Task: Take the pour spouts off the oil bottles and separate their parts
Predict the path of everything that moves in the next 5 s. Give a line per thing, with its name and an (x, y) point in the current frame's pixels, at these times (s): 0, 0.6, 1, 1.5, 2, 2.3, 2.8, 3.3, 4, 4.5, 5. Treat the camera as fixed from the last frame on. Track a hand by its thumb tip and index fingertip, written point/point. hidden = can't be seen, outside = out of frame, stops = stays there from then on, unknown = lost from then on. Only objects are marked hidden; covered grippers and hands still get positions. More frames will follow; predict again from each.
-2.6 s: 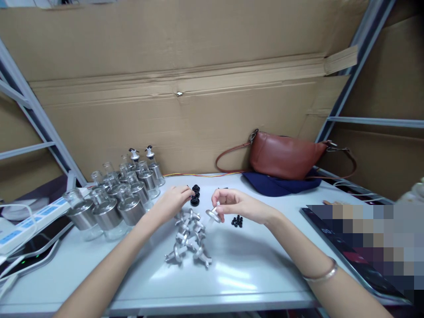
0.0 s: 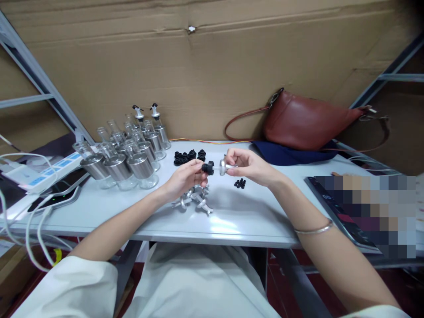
silver pour spout body: (224, 168) (221, 171) (221, 173) (219, 173) (219, 170) (221, 168) (219, 168) (213, 165) hidden hidden hidden
black ribbed stopper: (208, 168) (211, 171) (211, 172) (212, 171) (211, 169) (213, 168) (214, 172) (209, 168) (209, 173) (208, 177) (208, 179)
left hand: (206, 166)/(202, 170) (209, 170)/(204, 172) (209, 170)/(203, 172) (211, 170)/(203, 173) (208, 168)/(202, 171) (206, 168)/(201, 167) (208, 175)/(207, 168) (209, 173)/(201, 163) (211, 178)/(196, 168) (210, 185)/(196, 171) (208, 186)/(195, 173)
right hand: (226, 173)/(235, 166) (222, 175)/(232, 169) (221, 179)/(232, 172) (218, 179)/(232, 173) (219, 178)/(227, 170) (221, 169)/(219, 165) (219, 169)/(215, 168) (216, 165)/(215, 162) (210, 178)/(209, 170) (209, 184)/(213, 176) (209, 186)/(213, 178)

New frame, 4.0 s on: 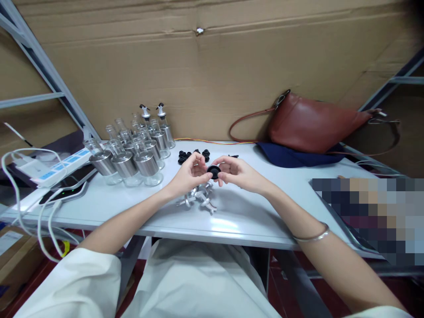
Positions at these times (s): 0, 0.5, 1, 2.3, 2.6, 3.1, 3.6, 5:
silver pour spout body: hidden hidden hidden (216, 159) (214, 161) (212, 165) (219, 172) (214, 169)
black ribbed stopper: (214, 172) (213, 176) (213, 177) (217, 167) (214, 170) (212, 171) (219, 180) (210, 176)
left hand: (216, 177)/(201, 166) (215, 183)/(201, 170) (212, 184)/(200, 172) (216, 179)/(211, 163) (216, 178)/(213, 163) (215, 180)/(216, 164) (218, 185)/(224, 174) (214, 184)/(221, 175)
right hand: (215, 177)/(214, 169) (214, 183)/(217, 175) (214, 185)/(218, 177) (221, 175)/(222, 164) (219, 177)/(219, 167) (219, 170)/(220, 167) (220, 162)/(220, 165) (242, 156)/(236, 159)

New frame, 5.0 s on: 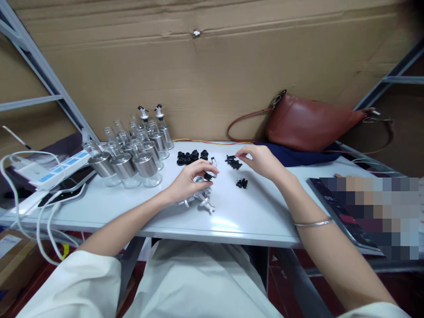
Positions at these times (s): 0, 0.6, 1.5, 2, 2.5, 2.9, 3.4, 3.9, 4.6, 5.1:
silver pour spout body: (212, 170) (210, 166) (215, 171) (214, 171) (215, 167) (214, 166) (212, 169) (208, 158) stops
black ribbed stopper: (208, 177) (209, 173) (213, 179) (212, 178) (213, 177) (212, 176) (211, 178) (208, 166) stops
black lever cap: hidden (240, 164) (221, 156) (217, 158) (215, 156) (215, 156) (214, 160) (205, 153) hidden hidden
left hand: (212, 184)/(219, 176) (214, 182)/(212, 166) (215, 186)/(219, 174) (215, 186)/(219, 175) (215, 186)/(213, 150) (213, 184)/(215, 153) (214, 187)/(210, 156) (213, 178)/(205, 149) (210, 171)/(211, 161) (210, 172)/(212, 162)
right hand: (240, 157)/(235, 159) (247, 165)/(242, 165) (225, 162)/(231, 161) (220, 166)/(227, 165) (220, 167)/(221, 160) (219, 167)/(220, 161) (219, 171)/(218, 165) (215, 175)/(214, 158) (215, 170)/(214, 162) (215, 172)/(214, 163)

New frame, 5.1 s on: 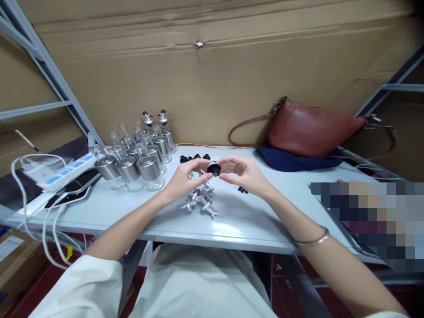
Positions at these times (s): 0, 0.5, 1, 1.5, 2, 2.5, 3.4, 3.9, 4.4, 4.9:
silver pour spout body: (213, 163) (216, 158) (217, 158) (218, 156) (194, 157) (187, 174) (189, 182) (159, 156) (142, 148) (140, 147)
black ribbed stopper: (214, 170) (216, 166) (217, 165) (218, 163) (194, 173) (188, 185) (188, 193) (161, 168) hidden hidden
black lever cap: hidden (213, 153) (214, 152) (213, 149) (196, 141) (195, 153) (194, 171) (159, 139) (138, 139) (134, 138)
glass oil bottle with steel sleeve: (148, 170) (148, 170) (152, 175) (161, 211) (188, 208) (188, 213) (189, 217) (156, 200) (149, 171) (148, 171)
left hand: (213, 176)/(214, 166) (156, 140)/(150, 120) (147, 159)/(142, 151) (159, 193)/(151, 178) (197, 192)/(183, 171) (200, 195)/(183, 174) (199, 194)/(185, 185) (174, 176)/(159, 162) (152, 157)/(152, 150) (162, 160)/(160, 136)
right hand: (218, 176)/(216, 167) (220, 172)/(221, 162) (221, 172)/(222, 161) (222, 169)/(220, 155) (204, 180)/(196, 161) (198, 191)/(183, 176) (195, 192)/(189, 191) (211, 188)/(202, 166) (232, 155)/(226, 157) (218, 171)/(215, 175)

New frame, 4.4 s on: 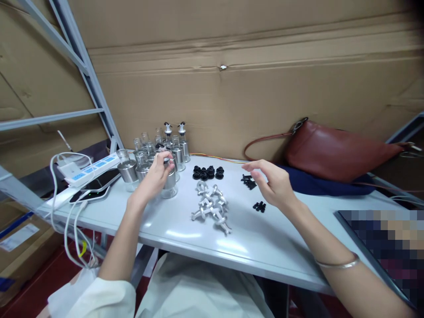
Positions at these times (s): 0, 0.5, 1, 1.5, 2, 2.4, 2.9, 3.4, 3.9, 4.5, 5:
silver pour spout body: hidden hidden (223, 198) (227, 189) (233, 178) (229, 200) (223, 231) (228, 225) (229, 192) stops
small black plug: hidden hidden hidden hidden hidden hidden hidden hidden hidden (259, 203) (252, 190)
left hand: (171, 165)/(172, 158) (185, 171)/(188, 148) (216, 173)/(220, 169) (218, 182)/(226, 179) (221, 180)/(224, 178) (225, 179)/(225, 180) (235, 203)/(231, 193) (232, 233)/(224, 227) (233, 180)/(230, 191) (236, 184)/(232, 186) (234, 184)/(232, 186)
right hand: (252, 171)/(244, 173) (235, 186)/(230, 189) (228, 197)/(223, 198) (233, 187)/(228, 188) (239, 178)/(235, 182) (237, 184)/(234, 192) (231, 198)/(231, 195) (235, 193)/(227, 192) (261, 192)/(255, 195) (263, 201)/(260, 204) (254, 192)/(254, 193)

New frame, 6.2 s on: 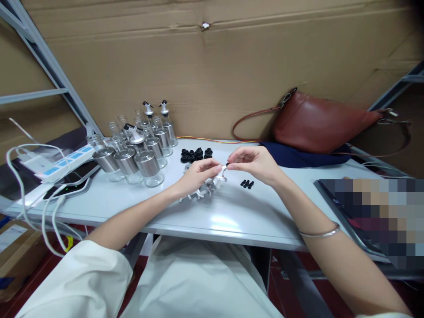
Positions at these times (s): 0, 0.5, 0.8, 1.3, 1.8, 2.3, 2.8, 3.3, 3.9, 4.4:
silver pour spout body: (221, 175) (220, 173) (220, 174) (219, 175) (218, 175) (219, 174) (222, 164) (225, 163) stops
left hand: (223, 168)/(224, 173) (224, 167)/(223, 170) (224, 167)/(224, 170) (223, 168)/(223, 171) (221, 168)/(222, 171) (222, 167)/(223, 170) (200, 151)/(202, 150) (199, 145)/(198, 146) stops
right hand: (225, 170)/(230, 164) (230, 164)/(231, 158) (228, 167)/(227, 162) (228, 169)/(228, 165) (224, 170)/(226, 166) (226, 168)/(224, 166) (228, 158)/(229, 158) (229, 156)/(235, 158) (230, 154)/(233, 155) (229, 155)/(232, 155)

